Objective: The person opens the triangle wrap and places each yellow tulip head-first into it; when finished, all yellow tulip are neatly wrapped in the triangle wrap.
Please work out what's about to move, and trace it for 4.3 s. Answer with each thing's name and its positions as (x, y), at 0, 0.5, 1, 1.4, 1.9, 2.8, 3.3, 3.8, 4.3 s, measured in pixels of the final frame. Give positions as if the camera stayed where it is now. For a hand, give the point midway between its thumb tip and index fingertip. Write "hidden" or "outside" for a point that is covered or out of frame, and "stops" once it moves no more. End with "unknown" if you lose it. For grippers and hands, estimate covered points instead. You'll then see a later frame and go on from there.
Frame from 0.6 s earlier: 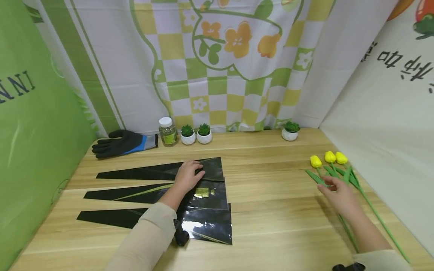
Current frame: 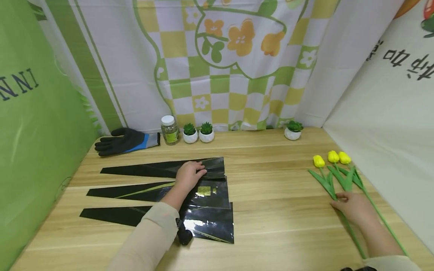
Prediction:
yellow tulip with green stem: (335, 198) (329, 191) (297, 163) (282, 152) (266, 152) (232, 159) (230, 159) (228, 160) (228, 162)
right hand: (334, 195) (329, 187) (296, 163) (281, 153) (266, 153) (232, 161) (233, 160) (250, 154) (258, 155)

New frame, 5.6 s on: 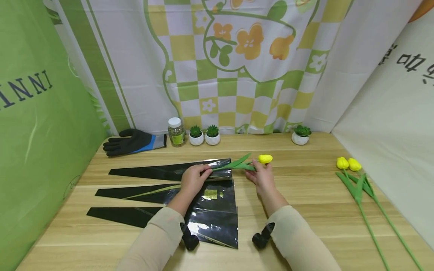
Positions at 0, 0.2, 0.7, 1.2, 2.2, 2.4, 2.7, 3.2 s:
yellow tulip with green stem: (224, 168) (224, 168) (227, 169) (215, 170) (193, 171) (190, 171) stops
right hand: (259, 159) (261, 158) (268, 159) (258, 158) (237, 164) (235, 164) stops

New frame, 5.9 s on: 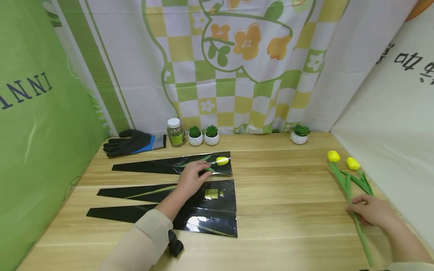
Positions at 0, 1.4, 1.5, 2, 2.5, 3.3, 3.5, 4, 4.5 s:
yellow tulip with green stem: (351, 202) (293, 172) (291, 172) (283, 171) (282, 171) (278, 171) (270, 174) (252, 178) (248, 181)
left hand: (214, 169) (226, 192) (226, 192) (226, 189) stops
right hand: (349, 202) (289, 174) (287, 174) (279, 172) (279, 171) (273, 172) (265, 176) (246, 181) (243, 182)

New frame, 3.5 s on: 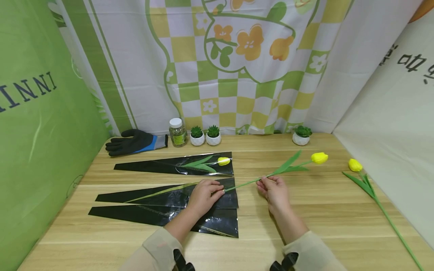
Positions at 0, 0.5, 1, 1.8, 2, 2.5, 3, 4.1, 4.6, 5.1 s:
yellow tulip with green stem: (271, 175) (253, 179) (249, 181) (248, 185) (248, 185) (250, 186) (250, 186) (232, 190) (229, 190) (227, 191)
right hand: (266, 176) (247, 181) (244, 183) (249, 189) (250, 188) (258, 176) (261, 182) (243, 190) (240, 188) (242, 186)

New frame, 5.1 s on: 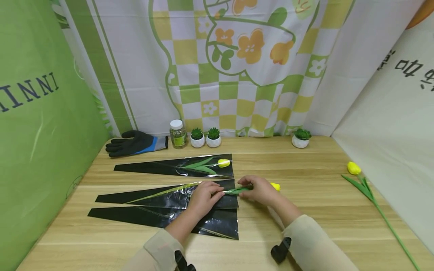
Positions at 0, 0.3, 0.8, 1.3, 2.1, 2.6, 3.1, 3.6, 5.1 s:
yellow tulip with green stem: (227, 193) (226, 194) (226, 194) (226, 193) (206, 195) (197, 195) (190, 196) (186, 196) (185, 185)
right hand: (242, 188) (256, 181) (275, 186) (274, 188) (253, 189) (245, 191) (240, 190) (237, 192) (316, 193)

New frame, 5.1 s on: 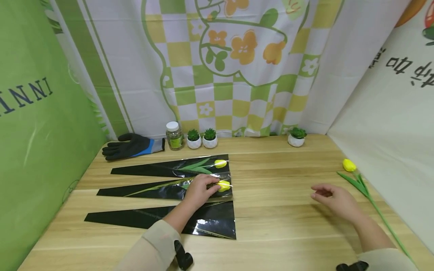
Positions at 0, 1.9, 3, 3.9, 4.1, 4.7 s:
yellow tulip with green stem: (182, 186) (178, 178) stops
yellow tulip with green stem: (370, 198) (362, 200) (303, 177) (286, 179) (284, 182) (284, 183)
left hand: (224, 183) (219, 175) (228, 207) (227, 211) (228, 209) (228, 203)
right hand: (312, 191) (362, 200) (298, 182) (280, 183) stops

